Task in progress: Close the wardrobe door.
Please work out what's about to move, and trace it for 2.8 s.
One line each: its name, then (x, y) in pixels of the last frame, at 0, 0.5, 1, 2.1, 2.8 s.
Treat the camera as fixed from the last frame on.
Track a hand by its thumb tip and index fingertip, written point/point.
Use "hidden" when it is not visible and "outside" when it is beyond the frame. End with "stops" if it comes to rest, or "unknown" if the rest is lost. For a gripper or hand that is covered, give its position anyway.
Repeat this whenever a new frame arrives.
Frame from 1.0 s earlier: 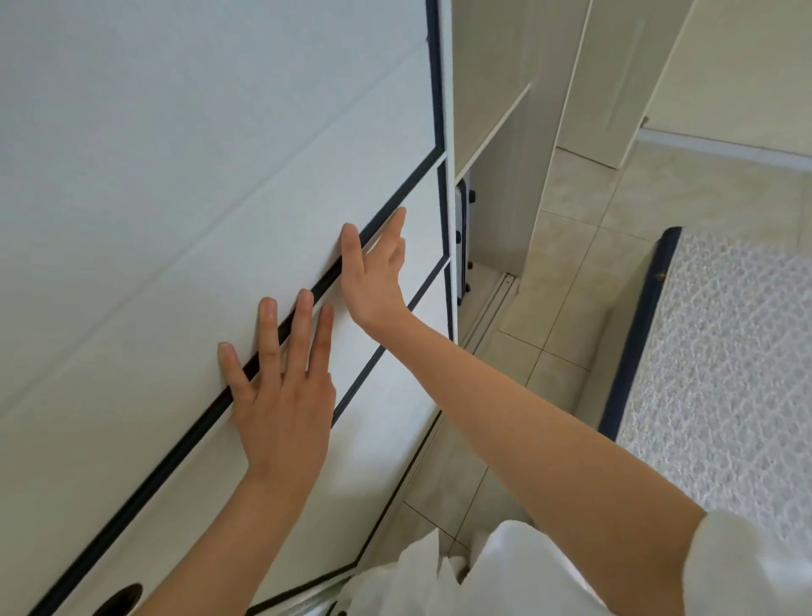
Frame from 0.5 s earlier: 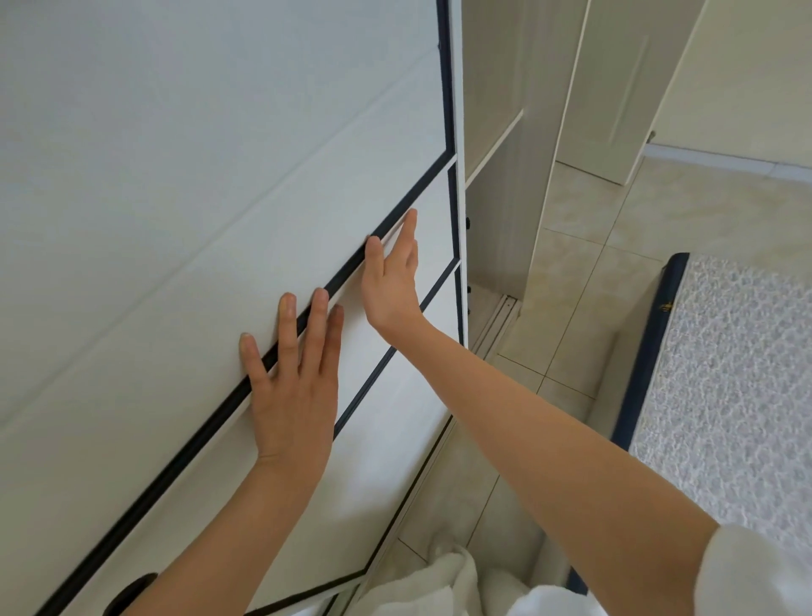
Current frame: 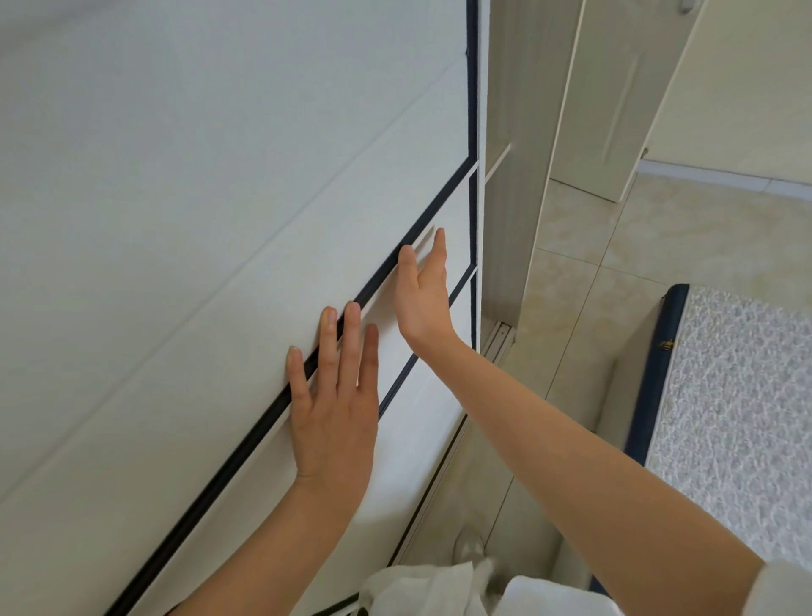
white sliding wardrobe door with black trim: (308, 279) (371, 216) (417, 165) (465, 106) (431, 139)
left hand: (346, 384)/(366, 319) (396, 310)/(419, 253) (441, 242)/(466, 187) (488, 180)/(504, 136) (508, 225)/(514, 207)
right hand: (406, 244)/(439, 228) (451, 181)/(470, 183) (480, 136)/(498, 142) (520, 91)/(529, 100) (533, 146)/(539, 136)

